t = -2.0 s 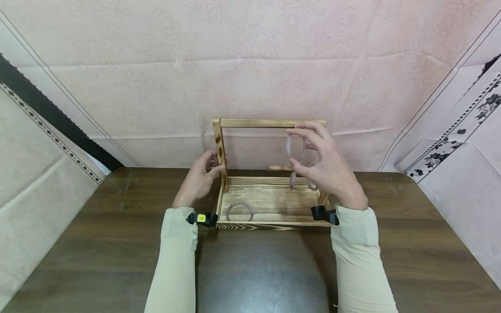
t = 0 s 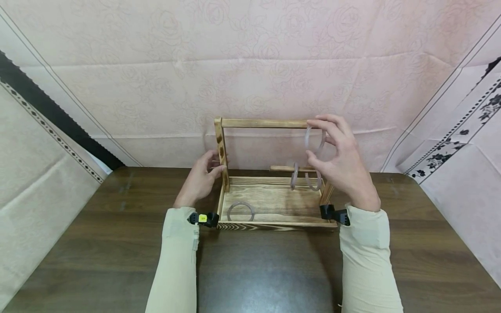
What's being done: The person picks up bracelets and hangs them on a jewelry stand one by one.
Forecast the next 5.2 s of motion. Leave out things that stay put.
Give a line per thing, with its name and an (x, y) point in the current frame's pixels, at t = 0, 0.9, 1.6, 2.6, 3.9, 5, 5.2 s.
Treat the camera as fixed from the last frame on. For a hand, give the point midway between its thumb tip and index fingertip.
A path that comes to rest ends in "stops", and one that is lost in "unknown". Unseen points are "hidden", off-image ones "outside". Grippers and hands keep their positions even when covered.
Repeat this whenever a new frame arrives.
pale lilac bangle: (315, 141) (322, 135) (320, 133) (313, 133) (304, 135) (292, 136) (292, 136)
right hand: (307, 139) (313, 133) (311, 131) (305, 132) (296, 133) (283, 135) (282, 135)

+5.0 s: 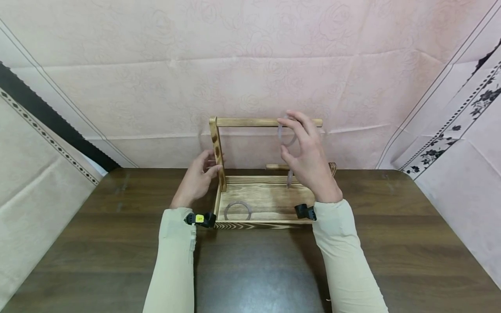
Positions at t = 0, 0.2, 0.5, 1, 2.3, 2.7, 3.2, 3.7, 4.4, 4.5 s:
pale lilac bangle: (287, 135) (287, 135) (282, 136) (278, 136) (269, 136) (267, 135) (260, 135) stops
right hand: (278, 133) (277, 134) (274, 135) (271, 134) (261, 135) (258, 135) (252, 135) (246, 136) stops

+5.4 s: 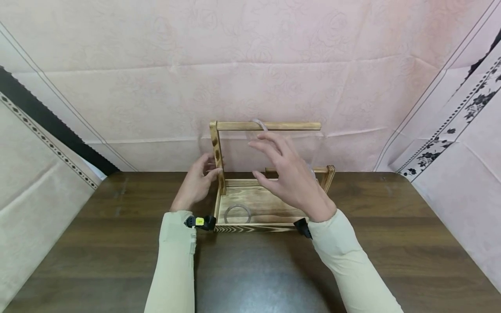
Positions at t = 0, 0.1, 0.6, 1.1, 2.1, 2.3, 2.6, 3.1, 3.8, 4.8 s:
right hand: (250, 158) (249, 162) (244, 180) (237, 193) (232, 205) (232, 206) (230, 206) (230, 211) stops

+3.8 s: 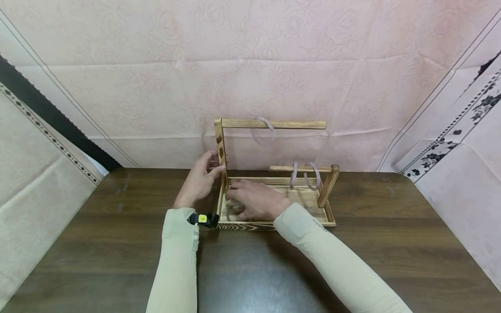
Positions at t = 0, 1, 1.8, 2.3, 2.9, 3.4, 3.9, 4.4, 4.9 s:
pale lilac bangle: (240, 213) (240, 212) (240, 211) (239, 211) (239, 210) (238, 206) (238, 204) (239, 201) (239, 198)
right hand: (232, 211) (232, 212) (233, 214) (233, 214) (232, 214) (232, 211) (232, 207) (231, 202) (230, 201)

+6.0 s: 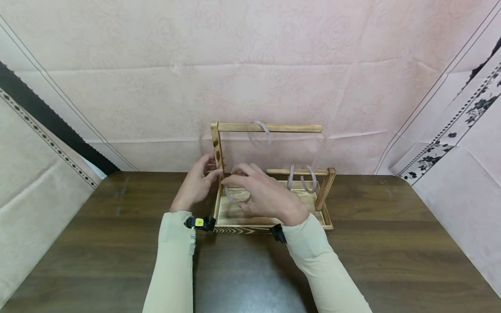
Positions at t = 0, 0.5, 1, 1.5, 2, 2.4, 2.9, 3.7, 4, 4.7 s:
pale lilac bangle: (238, 193) (239, 188) (241, 185) (244, 182) (246, 179) (249, 175) (252, 173) (260, 166) (262, 165) (269, 162)
right hand: (230, 194) (230, 189) (232, 187) (234, 185) (236, 182) (239, 179) (242, 176) (249, 170) (252, 169) (258, 164)

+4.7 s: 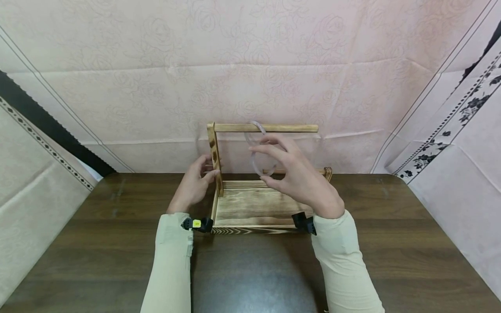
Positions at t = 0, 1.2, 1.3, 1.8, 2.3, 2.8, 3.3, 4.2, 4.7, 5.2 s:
pale lilac bangle: (265, 162) (269, 149) (270, 149) (281, 155) (286, 152) (291, 149) (295, 147) (302, 144) (307, 142) (311, 141)
right hand: (254, 164) (259, 151) (260, 151) (271, 155) (276, 151) (281, 150) (286, 148) (294, 145) (299, 143) (303, 141)

